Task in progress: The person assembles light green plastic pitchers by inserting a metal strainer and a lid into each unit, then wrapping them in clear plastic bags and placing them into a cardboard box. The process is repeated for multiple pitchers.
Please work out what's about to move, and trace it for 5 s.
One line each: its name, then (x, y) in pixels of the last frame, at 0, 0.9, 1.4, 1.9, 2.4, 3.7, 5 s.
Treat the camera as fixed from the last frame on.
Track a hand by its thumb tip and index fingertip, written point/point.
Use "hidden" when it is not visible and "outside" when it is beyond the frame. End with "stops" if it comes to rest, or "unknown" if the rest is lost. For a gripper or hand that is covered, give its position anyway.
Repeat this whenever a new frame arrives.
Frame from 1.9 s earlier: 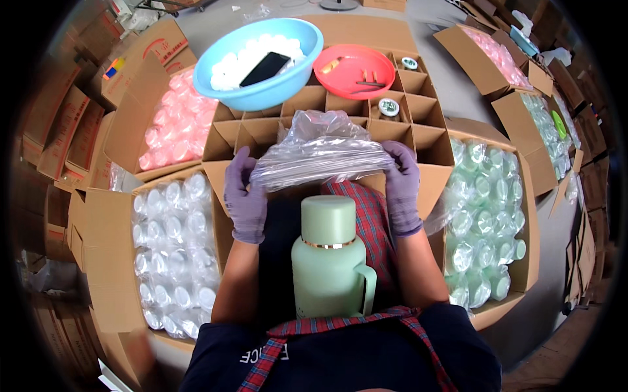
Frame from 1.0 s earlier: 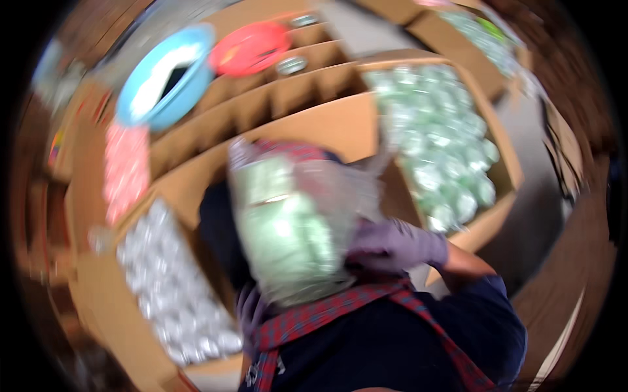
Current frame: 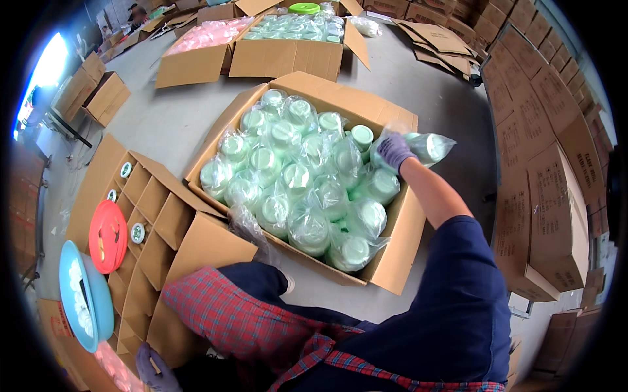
light green pitcher: (410, 149) (386, 159) stops
clear plastic bag: (417, 148) (387, 157) stops
light green pitcher: (358, 146) (358, 146) (375, 153) (353, 125) (188, 384) (214, 365) (222, 374)
light green cup lid: (361, 135) (361, 135) (376, 144) (398, 124) (209, 371) (142, 223) (100, 239)
left hand: (149, 356)/(144, 348) (142, 374)/(136, 372) outside (165, 373)/(155, 364) outside (186, 378)/(188, 363) (215, 385)/(191, 349)
right hand: (382, 148)/(383, 147) (354, 124)/(355, 124) (352, 130)/(358, 130) (365, 101)/(373, 93) (171, 329)/(175, 318) (154, 220)/(134, 197) (104, 233)/(98, 217)

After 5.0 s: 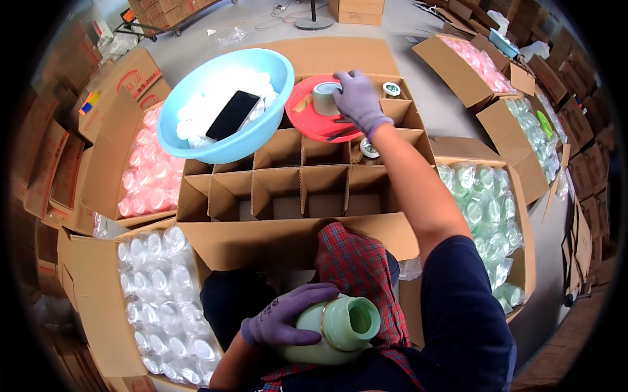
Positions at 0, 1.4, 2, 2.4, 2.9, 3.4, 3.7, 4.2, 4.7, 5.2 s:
light green pitcher: (322, 331) (313, 360) (314, 362) (312, 362) (299, 359) (289, 363) (300, 363) (303, 361) (296, 361) (304, 362)
thin bent metal tool: (342, 132) (382, 356) (376, 346) hidden hidden hidden hidden (374, 367) (371, 353) (367, 336)
left hand: (319, 341)/(335, 292) (354, 376)/(361, 337) (353, 372)/(354, 333) (352, 368)/(351, 330) (326, 357)/(341, 326) (323, 357)/(353, 345) (327, 362)/(351, 347) (331, 363)/(352, 353) (330, 357)/(355, 343) (330, 369)/(349, 354)
right hand: (330, 98)/(338, 81) (401, 366)/(390, 352) (401, 349)/(402, 337) (392, 343)/(391, 334) (377, 340)/(382, 329) (364, 375)/(365, 369) (382, 381)/(382, 377) (399, 366)/(394, 358) outside/(362, 388) (413, 331)/(399, 318)

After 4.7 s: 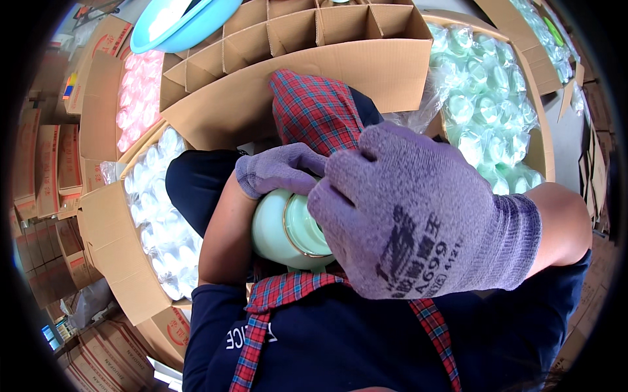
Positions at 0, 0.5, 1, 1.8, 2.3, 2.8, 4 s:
light green pitcher: (291, 228) (298, 226) (318, 185) (294, 171) (302, 174) stops
thin bent metal tool: (353, 166) (337, 131) (306, 34) outside stops
round green base with black plug: hidden hidden (247, 168) (278, 118) (283, 118) (260, 66) (243, 42)
left hand: (310, 193)/(346, 182) (309, 206)/(335, 189) (297, 222)/(275, 166) (267, 133)/(260, 115) (200, 122)/(196, 108) (231, 76)/(241, 52) (214, 40)/(219, 37)
right hand: (348, 243)/(343, 217) (405, 128)/(376, 102) outside (329, 216)/(315, 184) (329, 133)/(332, 74) (272, 35)/(261, 8) (337, 6)/outside

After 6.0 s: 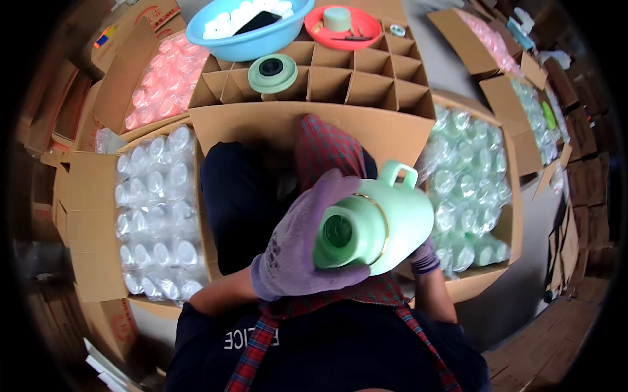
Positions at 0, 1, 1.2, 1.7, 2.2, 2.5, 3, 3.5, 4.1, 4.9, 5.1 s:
light green pitcher: (378, 223) (345, 186) (313, 202) (313, 183) (313, 183) (313, 183) (313, 183) (313, 183) (313, 183) (308, 188) (315, 196)
round green base with black plug: (272, 73) (272, 73) (272, 73) (289, 74) (326, 72) (315, 141) (312, 146) (306, 155) (306, 152) (308, 156) (315, 194)
silvery glass liner: (338, 231) hidden hidden (311, 164) (311, 164) hidden hidden hidden hidden hidden hidden
left hand: (355, 274)/(337, 180) (271, 219)/(256, 177) (256, 171)/(260, 160) (281, 85)/(273, 75) (315, 120)/(316, 66) (282, 168)/(303, 131) (282, 165)/(303, 156) (268, 147)/(277, 129) (267, 148)/(279, 132) (279, 157)/(297, 128) (302, 160)/(319, 150)
right hand: (397, 225)/(392, 208) (412, 190)/(394, 169) (333, 212)/(325, 175) (310, 103)/(303, 61) (331, 76)/(323, 85) (350, 126)/(335, 109) (344, 162)/(323, 151) (328, 185)/(320, 137) (333, 206)/(322, 151) (331, 165)/(318, 151) (344, 213)/(317, 197)

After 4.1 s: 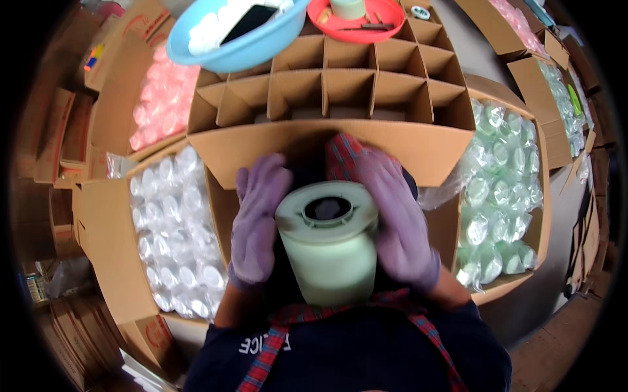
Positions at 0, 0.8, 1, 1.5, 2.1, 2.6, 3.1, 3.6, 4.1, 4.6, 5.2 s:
light green pitcher: (332, 260) (331, 261) (338, 291) (352, 294) (349, 242) (346, 243) (341, 296) (358, 296) (327, 246) (332, 228) (309, 215)
round green base with black plug: (327, 212) (323, 217) (328, 314) (371, 313) (359, 232) (355, 228) (359, 315) (378, 303) (331, 213) (328, 175) hidden
small two-pronged tool: (374, 20) (374, 20) (374, 20) (374, 20) (379, 23) (406, 30) (374, 309) (376, 298) (421, 66) (397, 40) (380, 24)
left hand: (280, 193)/(293, 166) (294, 214)/(314, 167) (323, 209)/(343, 186) (314, 297)/(298, 275) (300, 267)/(301, 256) (305, 264)/(296, 257) (302, 285)/(307, 270) (325, 317)/(309, 294) (288, 260)/(281, 242) (284, 263)/(287, 251) (253, 256)/(272, 241)
right hand: (358, 295)/(346, 219) (358, 225)/(341, 203) (370, 302)/(340, 289) (361, 315)/(366, 290) (381, 24)/(381, 22) (414, 28)/(415, 45) (405, 312)/(390, 309) (383, 303)/(384, 293) (428, 43)/(433, 40) (359, 37)/(368, 29) (329, 163)/(297, 164)

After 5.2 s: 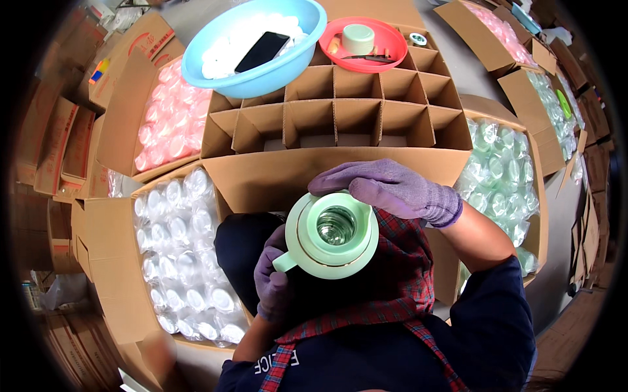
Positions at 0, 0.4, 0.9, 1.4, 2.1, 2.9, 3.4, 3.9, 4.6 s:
light green pitcher: (332, 237) (333, 236) (344, 235) (322, 242) (339, 230) (351, 262) (351, 262) (351, 262) (352, 281)
light green cup lid: (357, 39) (357, 39) (357, 39) (357, 39) (357, 39) (357, 39) (337, 40) (353, 214) (351, 240)
silvery glass liner: (336, 225) (348, 229) (361, 228) hidden hidden hidden hidden hidden hidden
white stopper: hidden hidden (290, 15) (304, 68) (335, 194) (348, 195) (348, 195) hidden hidden
clear plastic bag: (449, 205) (449, 205) hidden hidden (444, 197) (348, 147) (215, 192) (242, 214) (258, 228)
left hand: (278, 279)/(292, 264) (326, 278)/(304, 266) (326, 275)/(309, 265) (327, 272)/(312, 260) (317, 267)/(308, 262) (303, 136)/(296, 124) (158, 214)/(159, 211) (222, 215)/(226, 222) (294, 247)/(293, 235)
right hand: (354, 189)/(321, 191) (315, 126)/(304, 118) (294, 25)/(292, 13) (327, 265)/(303, 210) (470, 175)/(471, 176) (359, 97)/(342, 87) (348, 50)/(344, 24) (371, 241)/(350, 183) (395, 228)/(351, 220)

